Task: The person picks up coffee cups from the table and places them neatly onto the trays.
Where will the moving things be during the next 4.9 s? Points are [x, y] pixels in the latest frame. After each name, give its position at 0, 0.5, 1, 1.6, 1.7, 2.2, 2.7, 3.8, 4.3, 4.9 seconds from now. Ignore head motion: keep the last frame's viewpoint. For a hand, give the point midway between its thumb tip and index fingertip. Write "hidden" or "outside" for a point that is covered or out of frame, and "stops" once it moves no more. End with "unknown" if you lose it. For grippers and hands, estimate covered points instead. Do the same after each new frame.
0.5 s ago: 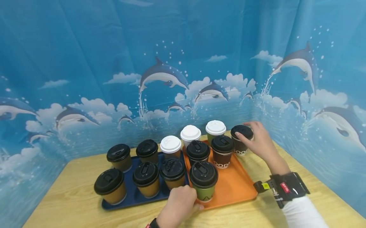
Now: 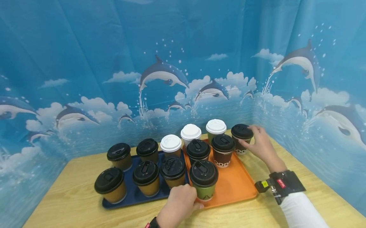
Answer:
dark brown coffee cup with black lid and white lettering: [241, 139] [241, 139] [243, 139] [248, 145] [248, 145] [247, 145] [249, 146] [236, 174] stops
right hand: [243, 134] [242, 134] [245, 136] [251, 142] [250, 142] [244, 136] [246, 137] [229, 163] [227, 163] [226, 163]

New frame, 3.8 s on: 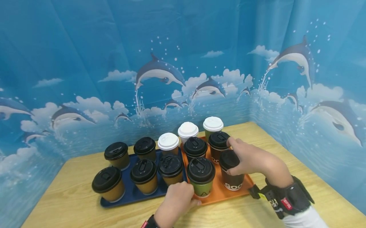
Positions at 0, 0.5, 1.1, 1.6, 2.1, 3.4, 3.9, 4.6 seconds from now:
right hand: [226, 160] [224, 160] [222, 160] [223, 160] [223, 158] [229, 146] [227, 147] [224, 146]

